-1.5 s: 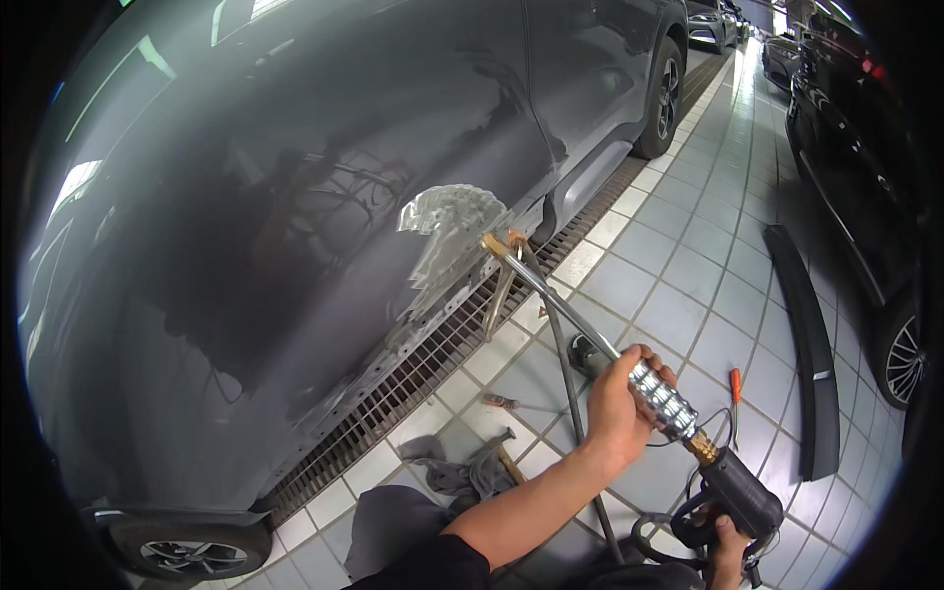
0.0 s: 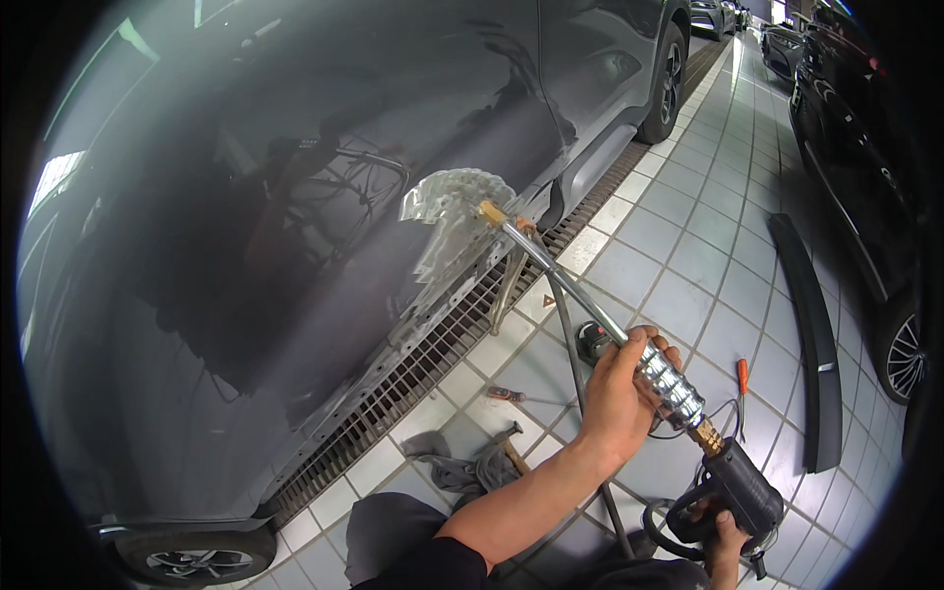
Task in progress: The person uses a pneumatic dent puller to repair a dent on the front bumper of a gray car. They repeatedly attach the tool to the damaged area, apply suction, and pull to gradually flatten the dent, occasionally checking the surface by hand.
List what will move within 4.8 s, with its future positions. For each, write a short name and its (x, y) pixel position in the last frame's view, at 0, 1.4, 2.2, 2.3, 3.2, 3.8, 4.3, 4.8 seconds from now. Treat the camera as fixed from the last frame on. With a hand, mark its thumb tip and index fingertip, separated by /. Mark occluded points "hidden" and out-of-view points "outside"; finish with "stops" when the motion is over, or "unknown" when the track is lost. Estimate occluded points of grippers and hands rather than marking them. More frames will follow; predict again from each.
slide-hammer dent puller with black pistol grip: (671, 389) (652, 383) (652, 383) (652, 391) (645, 385) (706, 439) (718, 439) (718, 439)
gray cloth rag: (463, 465) (463, 465) (463, 465) (463, 465) (463, 465) (463, 465) (463, 465) (459, 387)
left hand: (636, 334)/(654, 337) (629, 332)/(643, 335) (624, 330)/(640, 334) (624, 330)/(642, 343) (615, 338)/(636, 340) (720, 482)/(732, 440) (473, 463)/(460, 440) (414, 391)/(428, 370)
right hand: (722, 513)/(712, 495) (712, 510)/(707, 481) (710, 506)/(697, 489) (704, 514)/(699, 492) (702, 510)/(690, 492) (698, 527)/(694, 527) (666, 492)/(674, 497) (523, 401)/(526, 397)

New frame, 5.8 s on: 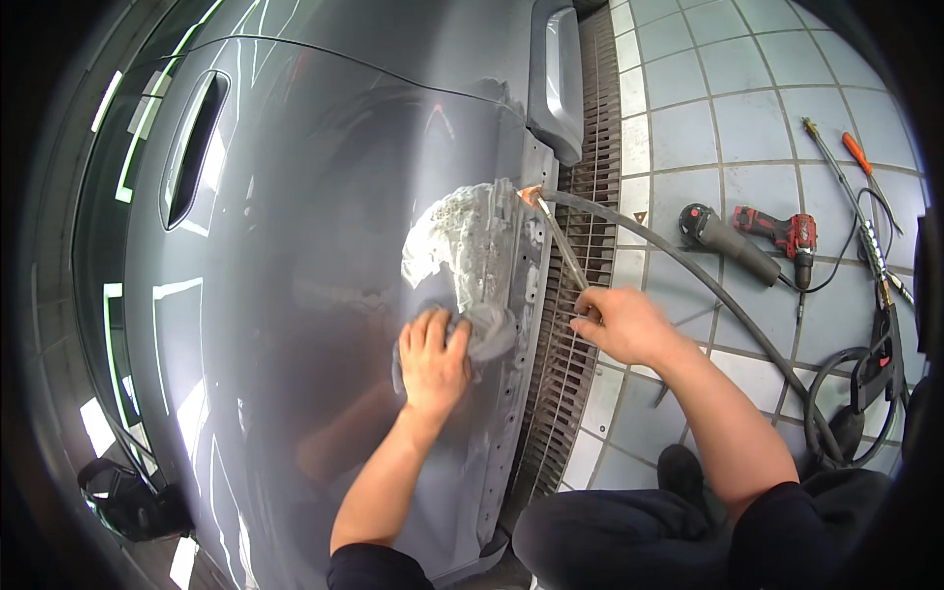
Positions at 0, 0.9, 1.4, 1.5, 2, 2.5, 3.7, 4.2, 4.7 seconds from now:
gray cloth rag: (469, 336) (630, 423) stops
right hand: (581, 325)/(592, 317) (652, 312)/(661, 299) (645, 311)/(653, 296) (638, 310)/(647, 297) (650, 321)/(659, 310) (688, 338)/(698, 325) (865, 398)/(861, 415) (868, 367)/(873, 386) (892, 364)/(888, 360)

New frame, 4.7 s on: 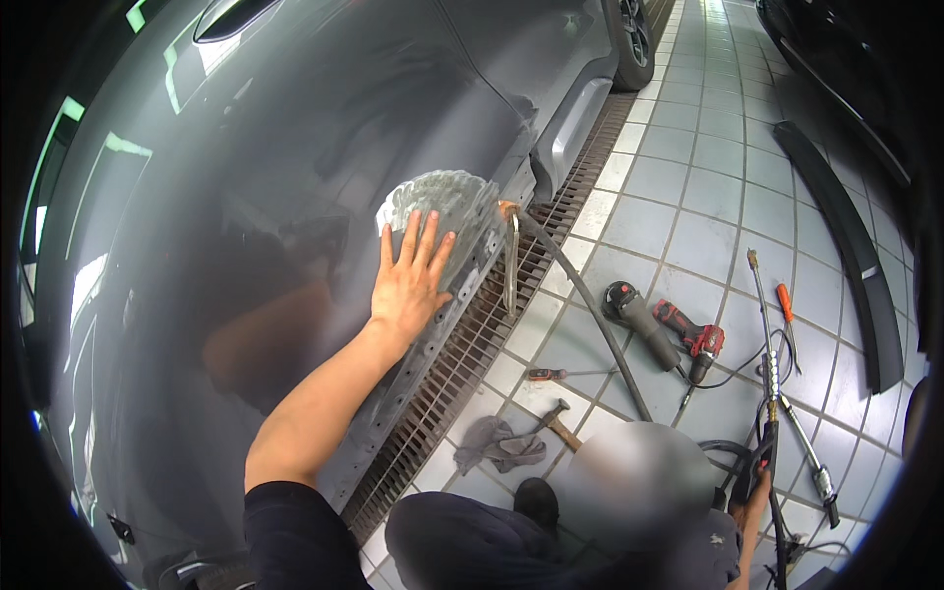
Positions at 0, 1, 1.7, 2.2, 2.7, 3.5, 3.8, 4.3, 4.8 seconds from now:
slide-hammer dent puller with black pistol grip: (771, 375) (688, 376) (674, 368) (680, 352) (684, 380) (680, 350) (671, 377) (643, 364) (669, 360)
left hand: (449, 297)/(450, 235) (638, 316)/(649, 349) (610, 299)/(626, 333) (622, 305)/(643, 316) (620, 319)/(638, 349) (618, 310)/(644, 317) (611, 322)/(634, 343) (576, 308)/(594, 326) (615, 315)/(635, 326)
right hand: (761, 469)/(757, 465) (764, 483)/(759, 470) (758, 479)/(752, 468) (776, 448)/(757, 445) (758, 473)/(764, 449) (781, 430)/(762, 436) (749, 472)/(751, 444) (746, 470)/(753, 446) (763, 451)/(753, 432)

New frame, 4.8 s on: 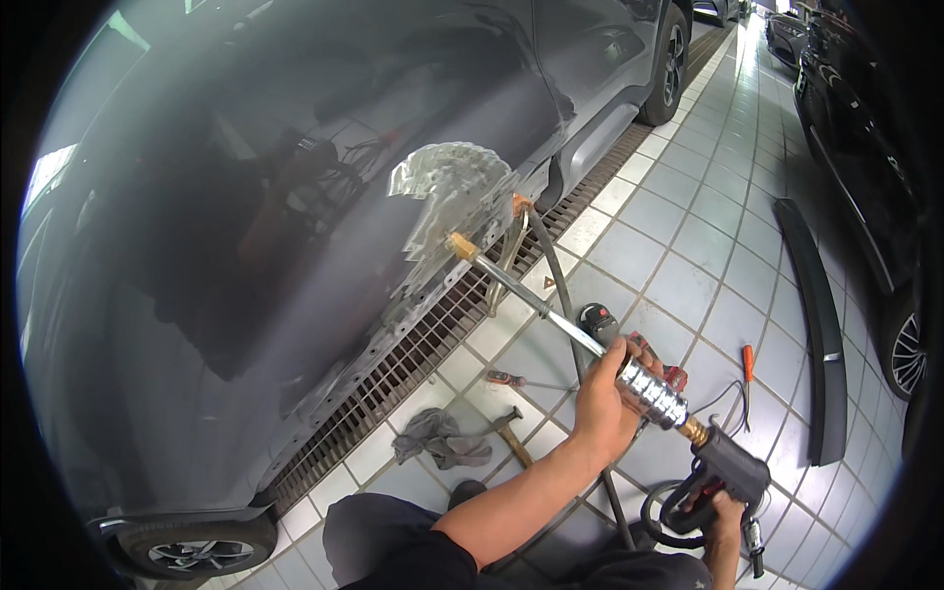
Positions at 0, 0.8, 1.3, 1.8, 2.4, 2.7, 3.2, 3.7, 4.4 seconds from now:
slide-hammer dent puller with black pistol grip: (652, 394) (629, 405) (645, 410) (635, 417) (648, 397) (641, 422) (616, 403) (637, 410) (597, 396)
left hand: (618, 340)/(634, 355) (595, 344)/(608, 365) (609, 349)/(622, 369) (600, 352)/(610, 375) (611, 350)/(625, 360) (611, 358)/(619, 380) (570, 340)/(584, 358) (597, 353)/(614, 371) (552, 329)/(570, 349)
right hand: (719, 494)/(709, 474) (698, 508)/(709, 486) (703, 508)/(710, 479) (694, 513)/(708, 491) (719, 497)/(711, 472) (698, 513)/(707, 488) (696, 510)/(707, 487) (702, 505)/(706, 477) (691, 512)/(700, 490)

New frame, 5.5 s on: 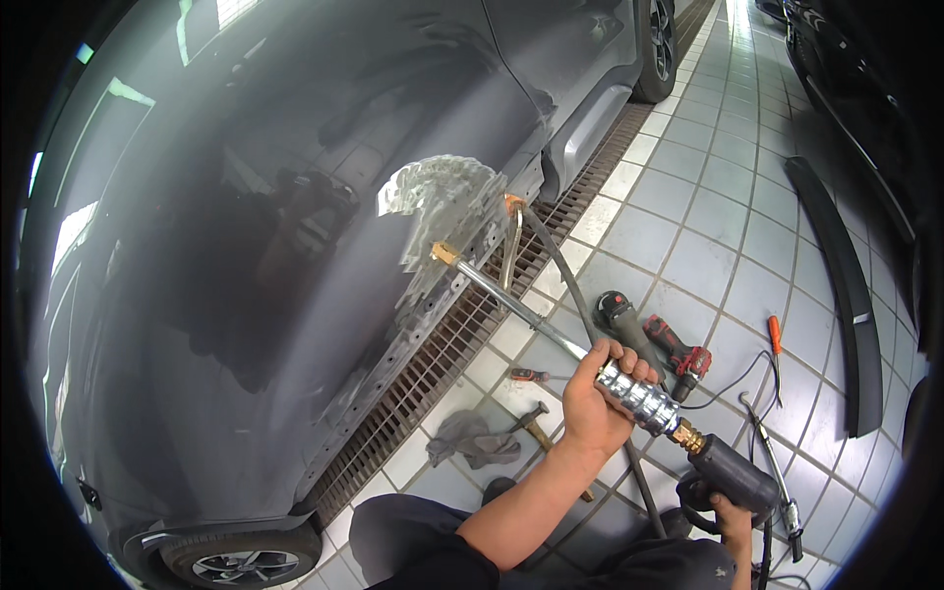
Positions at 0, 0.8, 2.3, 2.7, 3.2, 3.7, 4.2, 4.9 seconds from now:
slide-hammer dent puller with black pistol grip: (640, 400) (646, 386) (642, 402) (621, 381) (650, 378) (646, 382) (643, 381) (641, 390)
left hand: (602, 342)/(613, 358) (604, 335)/(620, 345) (612, 343)/(620, 358) (575, 316)/(586, 330) (611, 330)/(622, 338) (618, 325)/(626, 338) (606, 327)/(623, 336) (609, 335)/(618, 345)
right hand: (707, 501)/(712, 477) (723, 486)/(717, 460) (701, 505)/(700, 487) (703, 497)/(700, 483) (726, 481)/(712, 466) (706, 494)/(704, 476) (706, 493)/(701, 473) (701, 501)/(697, 486)

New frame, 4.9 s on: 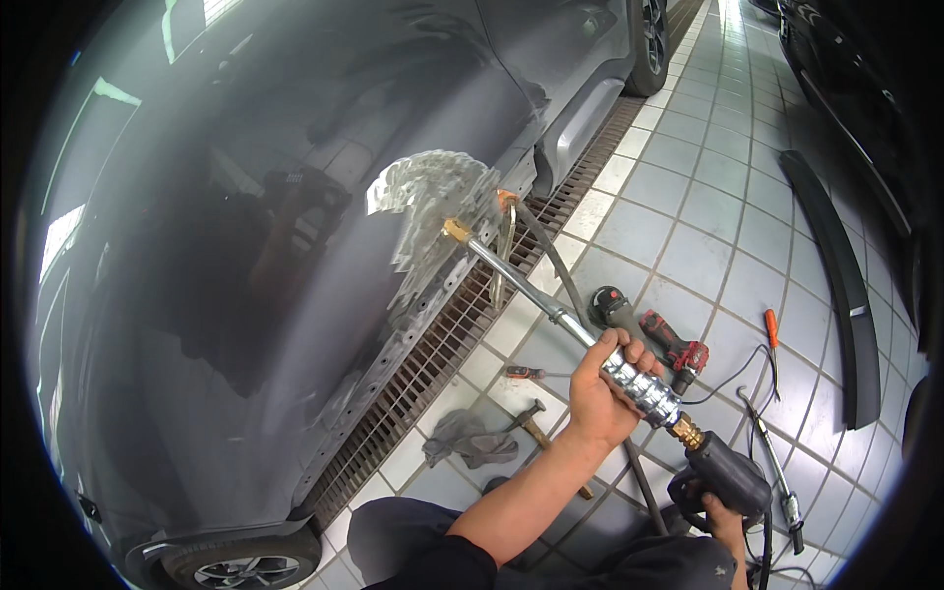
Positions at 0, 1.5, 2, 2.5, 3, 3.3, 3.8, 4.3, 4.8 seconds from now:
slide-hammer dent puller with black pistol grip: (642, 388) (749, 398) (750, 384) stops
left hand: (609, 334)/(619, 345) (684, 431)/(700, 385) (495, 171)/(495, 109) (448, 269)/(465, 197) (408, 325)/(415, 246) (449, 217)/(447, 136) (429, 288)/(425, 205) (409, 325)/(441, 265) unknown
right hand: (703, 499)/(698, 483) (737, 481)/(725, 479) (576, 347)/(592, 336) (465, 368)/(483, 355) (540, 379)/(550, 369) (545, 384)/(556, 374) (535, 378)/(546, 368) (551, 391)/(563, 385) (546, 389)/(556, 380)

